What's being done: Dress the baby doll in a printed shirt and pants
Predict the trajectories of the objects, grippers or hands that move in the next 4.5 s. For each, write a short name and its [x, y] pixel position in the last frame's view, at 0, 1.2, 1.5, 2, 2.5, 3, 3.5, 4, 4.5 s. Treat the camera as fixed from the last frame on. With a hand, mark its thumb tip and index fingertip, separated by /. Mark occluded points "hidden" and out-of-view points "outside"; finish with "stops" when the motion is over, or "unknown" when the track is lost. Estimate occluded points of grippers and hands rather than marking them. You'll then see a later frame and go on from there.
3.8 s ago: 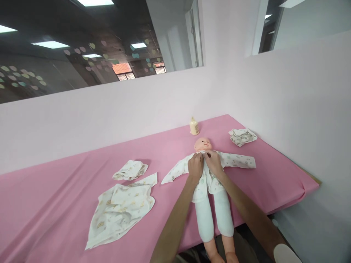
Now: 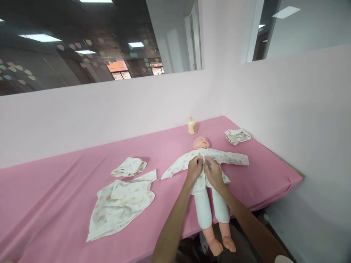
left hand: [202, 158]/[203, 163] [197, 174]/[200, 169] [197, 174]/[201, 171] [202, 175]/[206, 173] [202, 176]/[206, 174] [203, 175]/[207, 174] [202, 172]/[203, 179] [196, 193]/[195, 183] [190, 195]/[190, 186]
right hand: [206, 164]/[202, 157] [215, 174]/[211, 174] [214, 173]/[210, 172] [210, 171]/[206, 169] [207, 175]/[203, 173] [206, 175]/[200, 172] [208, 181]/[201, 173] [224, 186]/[221, 177] [234, 145]/[233, 142]

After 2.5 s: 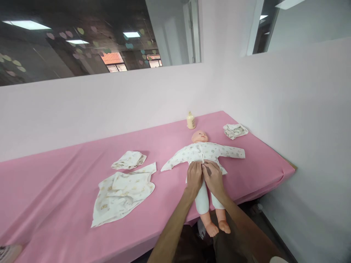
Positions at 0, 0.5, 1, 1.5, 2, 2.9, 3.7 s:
white printed baby pants: [235, 131] [235, 131] [235, 131] [235, 131] [235, 131] [210, 143] [215, 160]
left hand: [200, 167]/[204, 166] [201, 166]/[205, 165] [200, 164]/[201, 170] [194, 183]/[193, 174] [189, 185]/[189, 177] [209, 143]/[209, 142] [175, 130]/[179, 134]
right hand: [205, 166]/[201, 164] [204, 167]/[198, 164] [205, 172]/[199, 165] [221, 177]/[218, 168] [231, 140]/[230, 136] [212, 134]/[215, 140] [243, 113]/[246, 117]

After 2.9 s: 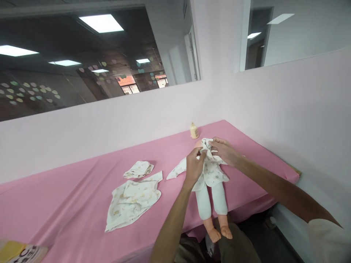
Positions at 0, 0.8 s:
white printed baby pants: [209, 150] [213, 165]
left hand: [207, 149]/[208, 149] [175, 139]/[178, 142]
right hand: [208, 141]/[212, 147] [232, 123]/[236, 126]

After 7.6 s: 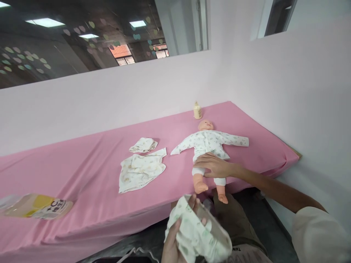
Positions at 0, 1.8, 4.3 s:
white printed baby pants: [196, 232] [201, 179] [202, 188]
left hand: [180, 220]/[185, 207] [209, 196]/[194, 185] [189, 159]/[187, 161]
right hand: [204, 175]/[194, 171] [206, 175]/[207, 173] [221, 249]/[213, 248]

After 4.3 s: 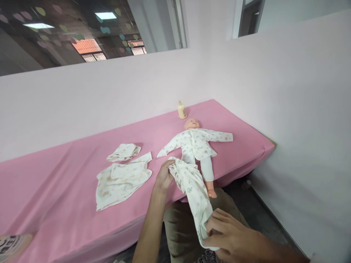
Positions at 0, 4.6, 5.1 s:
white printed baby pants: [192, 188] hidden [220, 176]

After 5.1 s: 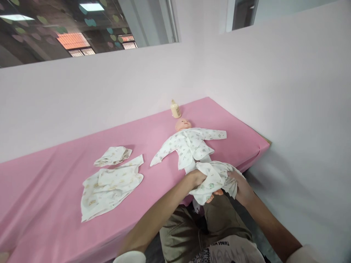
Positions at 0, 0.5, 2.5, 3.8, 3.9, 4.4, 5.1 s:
white printed baby pants: [214, 180] [215, 182] [221, 192] [225, 190] [226, 188] [219, 184] [213, 175]
right hand: [224, 172]/[220, 170] [226, 173]/[221, 169] [230, 177]/[229, 176] [229, 173]/[225, 172] [228, 173]/[224, 172] [229, 176]/[222, 173] [232, 195]/[228, 186]

